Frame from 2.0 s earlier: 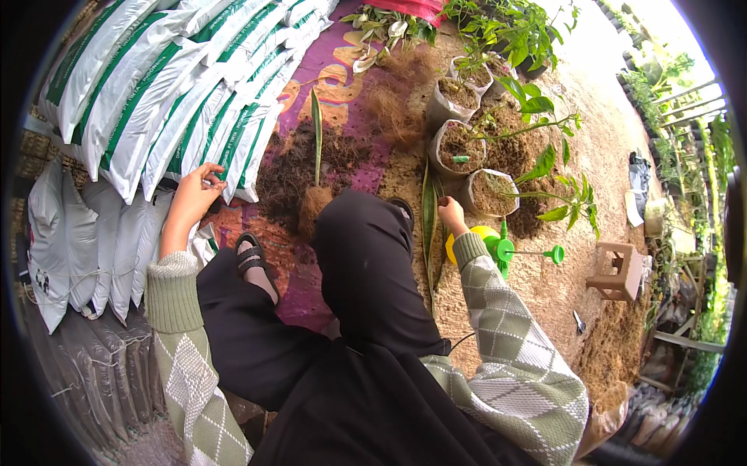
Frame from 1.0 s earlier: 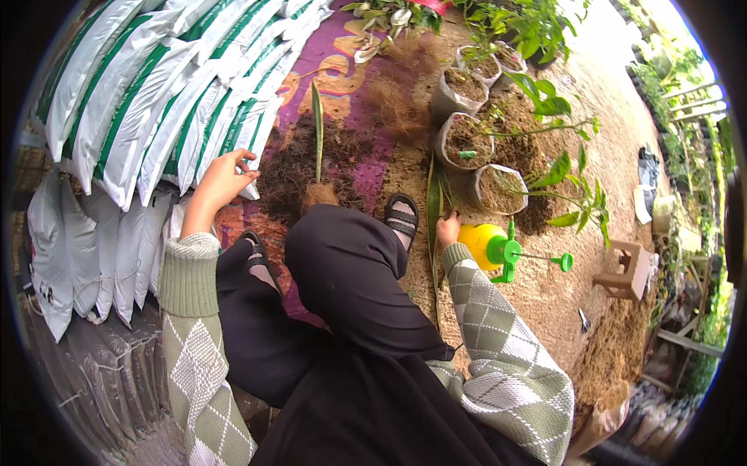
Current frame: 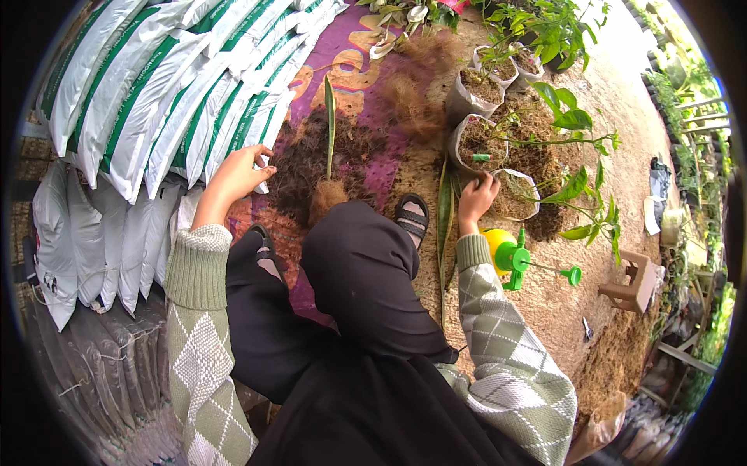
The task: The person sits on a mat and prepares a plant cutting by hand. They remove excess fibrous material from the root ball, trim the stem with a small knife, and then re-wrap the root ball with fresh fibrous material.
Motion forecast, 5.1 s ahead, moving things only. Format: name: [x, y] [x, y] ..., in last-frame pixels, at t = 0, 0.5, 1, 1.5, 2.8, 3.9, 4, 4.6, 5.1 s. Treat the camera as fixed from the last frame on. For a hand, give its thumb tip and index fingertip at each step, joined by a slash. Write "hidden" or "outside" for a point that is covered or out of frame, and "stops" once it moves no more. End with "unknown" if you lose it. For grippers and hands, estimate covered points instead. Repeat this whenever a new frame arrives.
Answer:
small green thread spool: [481, 157] hidden hidden hidden [272, 128] [268, 116] [271, 115] [276, 110] [281, 106]
left hand: [273, 172]/[268, 156] [269, 176]/[263, 160] [247, 183]/[241, 165] [284, 162]/[276, 138] [209, 163]/[202, 150] [211, 156]/[202, 138] [211, 156]/[201, 138] [212, 154]/[201, 137] [220, 151]/[210, 133]
right hand: [472, 183]/[480, 172] [478, 161]/[474, 152] [486, 158]/[492, 153] [457, 180]/[459, 171] [268, 166]/[246, 118] [281, 155]/[242, 114] [284, 152]/[251, 107] [279, 134]/[239, 101] [282, 134]/[240, 102]

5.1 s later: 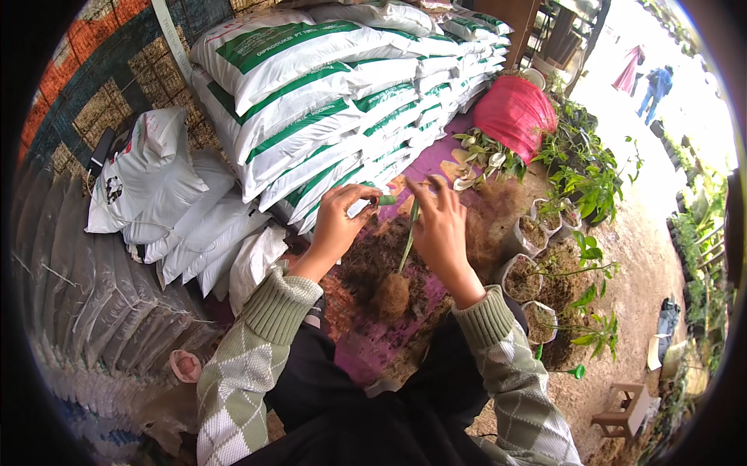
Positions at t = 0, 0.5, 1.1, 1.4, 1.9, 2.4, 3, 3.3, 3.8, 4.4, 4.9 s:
small green thread spool: [384, 200] [397, 200] [389, 195] [374, 185] [344, 169] [354, 184] [331, 173] [334, 176] [340, 185] [335, 190] [293, 193]
left hand: [373, 211]/[377, 195] [383, 209]/[388, 194] [386, 198]/[385, 178] [369, 187]/[368, 166] [343, 171]/[334, 156] [352, 184]/[347, 164] [327, 172]/[318, 160] [329, 174]/[321, 163] [335, 184]/[329, 173] [324, 187]/[324, 179] [279, 190]/[280, 190]
right hand: [419, 222]/[405, 187] [429, 217]/[430, 181] [410, 215]/[408, 200] [410, 203]/[410, 194] [450, 187]/[450, 185] [388, 191]/[395, 176] [394, 218]/[395, 212] [392, 215]/[397, 191] [370, 198]/[361, 195] [382, 197]/[374, 195] [459, 179]/[451, 173]

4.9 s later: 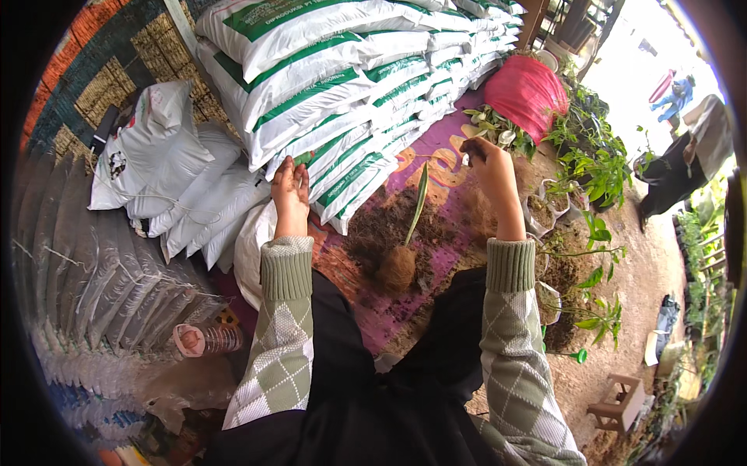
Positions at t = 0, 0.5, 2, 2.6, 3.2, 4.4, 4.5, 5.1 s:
small green thread spool: [300, 162] [360, 159] [342, 170] [296, 173] [333, 177] [199, 225] [200, 224] [310, 175]
left hand: [287, 158]/[287, 158] [351, 154]/[348, 142] [343, 176]/[330, 168] [289, 175]/[290, 169] [334, 185]/[330, 168] [197, 227]/[198, 220] [196, 228]/[197, 222] [311, 179]/[305, 170]
right hand: [470, 151]/[463, 145] [437, 169]/[443, 139] [409, 208]/[401, 198] [470, 187]/[468, 178] [453, 205]/[462, 163] [480, 200]/[475, 193] [487, 201]/[482, 195] [488, 179]/[498, 154]

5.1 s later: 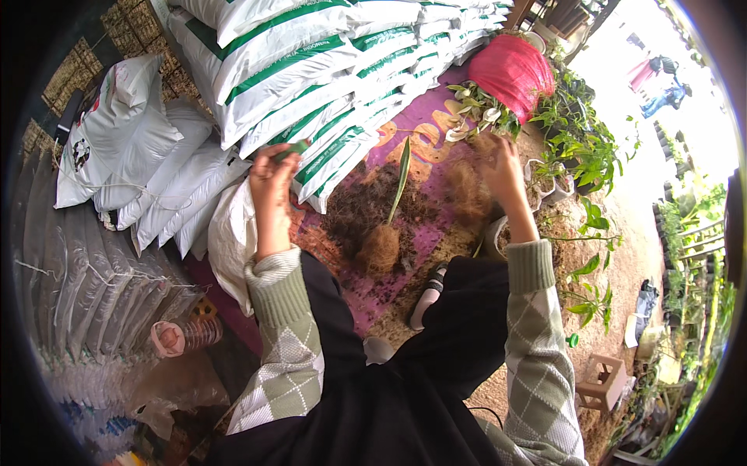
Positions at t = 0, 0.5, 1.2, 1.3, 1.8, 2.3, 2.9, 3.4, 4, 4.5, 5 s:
small green thread spool: [289, 151] [388, 153] [358, 159] [354, 163] [347, 194] [378, 181] [352, 168] [345, 158] [298, 137] [194, 155] [305, 168]
left hand: [291, 156]/[284, 145] [391, 157]/[390, 150] [360, 165]/[360, 154] [354, 171]/[355, 159] [348, 197]/[350, 184] [372, 179]/[372, 173] [353, 178]/[354, 162] [343, 168]/[350, 148] [299, 144]/[301, 129] [186, 157]/[190, 152] [308, 177]/[308, 159]
right hand: [481, 158]/[492, 133] [436, 180]/[440, 141] [466, 183]/[472, 158] [468, 188]/[473, 162] [436, 211]/[430, 187] [404, 199]/[411, 155] [410, 190]/[403, 180] [427, 169]/[420, 167] [447, 160]/[447, 154] [489, 186]/[490, 180] [395, 191]/[396, 146]

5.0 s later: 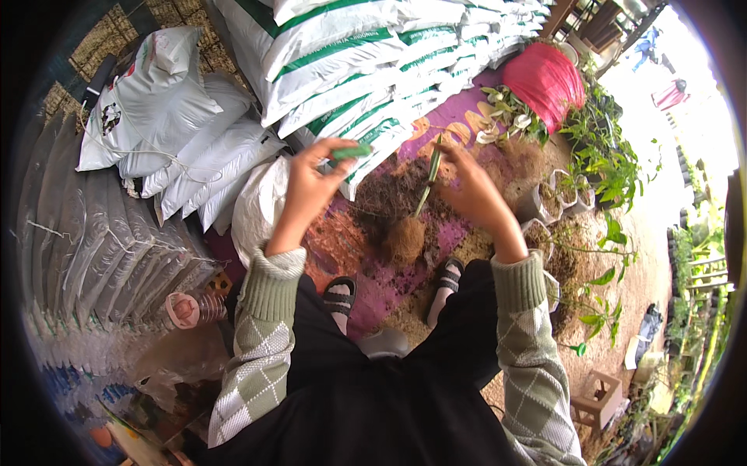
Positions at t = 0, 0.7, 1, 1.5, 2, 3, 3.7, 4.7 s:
small green thread spool: [350, 153] [382, 153] [354, 137] [319, 138] [366, 150] [408, 164] [430, 163] [455, 200]
left hand: [352, 161]/[354, 144] [379, 164]/[379, 148] [352, 146]/[347, 128] [323, 135]/[318, 125] [378, 155]/[381, 143] [413, 173]/[416, 157] [428, 167]/[430, 153] [454, 199]/[465, 187]
right hand: [434, 185]/[439, 142] [419, 138]/[407, 135] [416, 149]/[409, 144] [435, 177]/[426, 171] [504, 156]/[500, 147] [434, 178]/[430, 168] [472, 146]/[477, 148] [478, 158]/[465, 150]

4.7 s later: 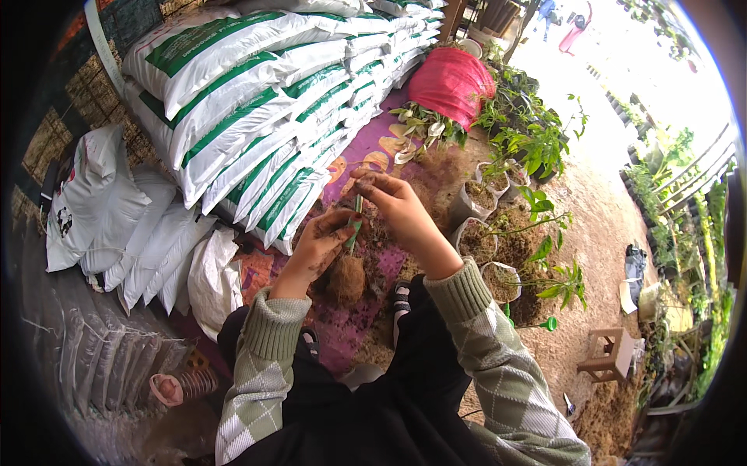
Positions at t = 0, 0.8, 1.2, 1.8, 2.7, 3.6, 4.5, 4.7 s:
small green thread spool: [353, 231] [313, 201] [446, 170] hidden hidden hidden [457, 249] [457, 249]
left hand: [350, 230]/[359, 215] [310, 198]/[313, 187] [289, 205]/[289, 187] [321, 223]/[330, 209] [272, 210]/[271, 192] [331, 232]/[324, 209] [326, 234]/[320, 233] [339, 234]/[333, 231]
right hand: [361, 186]/[350, 181] [317, 216]/[321, 191] [460, 180]/[457, 171] [455, 236]/[449, 232] [326, 210]/[321, 207] [358, 219]/[351, 213] [499, 187]/[504, 178] [468, 231]/[470, 198]

